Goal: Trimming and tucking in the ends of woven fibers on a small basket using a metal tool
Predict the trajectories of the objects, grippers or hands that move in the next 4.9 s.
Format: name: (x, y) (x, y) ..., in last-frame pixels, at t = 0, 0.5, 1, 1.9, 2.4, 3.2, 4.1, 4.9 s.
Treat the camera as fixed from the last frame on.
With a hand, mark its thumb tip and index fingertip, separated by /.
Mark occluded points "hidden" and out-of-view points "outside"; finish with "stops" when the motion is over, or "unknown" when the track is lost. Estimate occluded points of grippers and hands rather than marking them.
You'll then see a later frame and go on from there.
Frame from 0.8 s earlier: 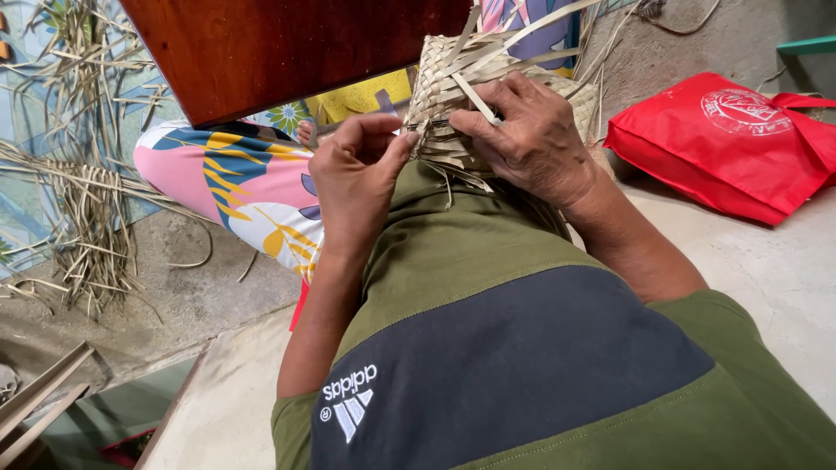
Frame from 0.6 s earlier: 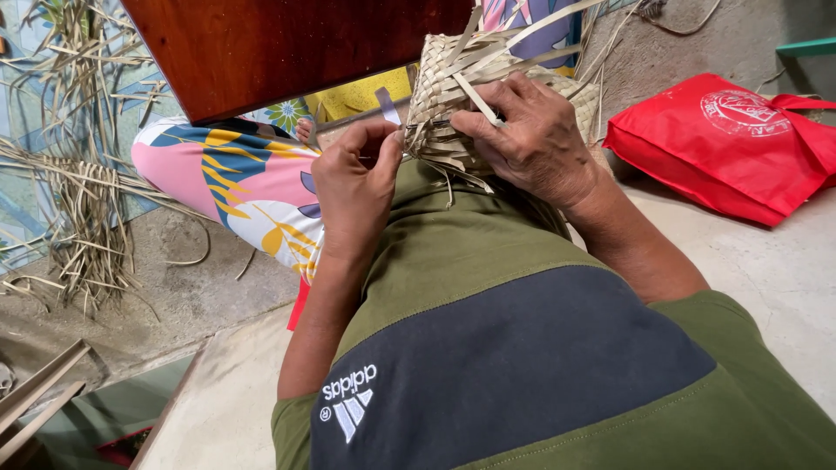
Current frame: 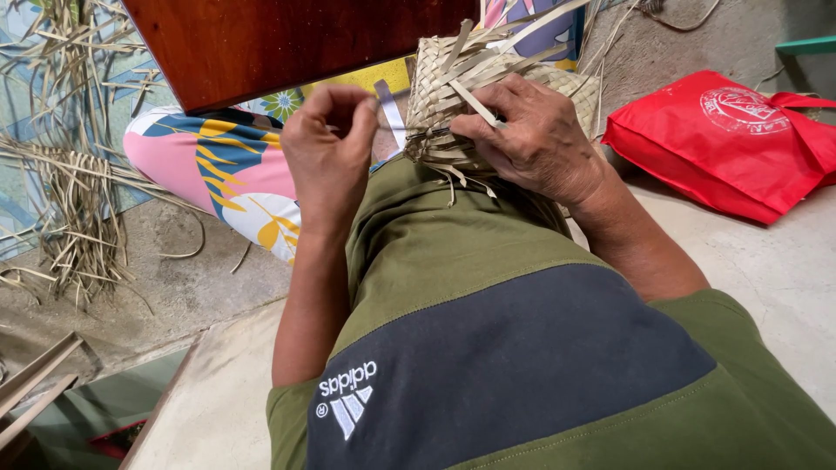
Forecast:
small woven basket: (483, 102) (479, 98) (485, 97) (484, 95) (485, 95) (491, 98) (458, 120) (394, 148)
small dark metal tool: hidden (456, 121) (459, 119) (460, 117) (462, 114) (541, 112) hidden (422, 160)
left hand: (372, 106)/(372, 103) (388, 120)/(388, 121) (405, 141)/(402, 137) (409, 137)/(405, 131) (413, 138)/(410, 129) (425, 121)/(426, 121) (418, 135)/(413, 142) (371, 184)/(371, 176)
right hand: (476, 125)/(458, 122) (462, 131)/(425, 130) (471, 127)/(429, 127) (475, 123)/(432, 124) (474, 126)/(434, 124) (511, 119)/(493, 108) (534, 119)/(509, 105) (391, 149)/(393, 134)

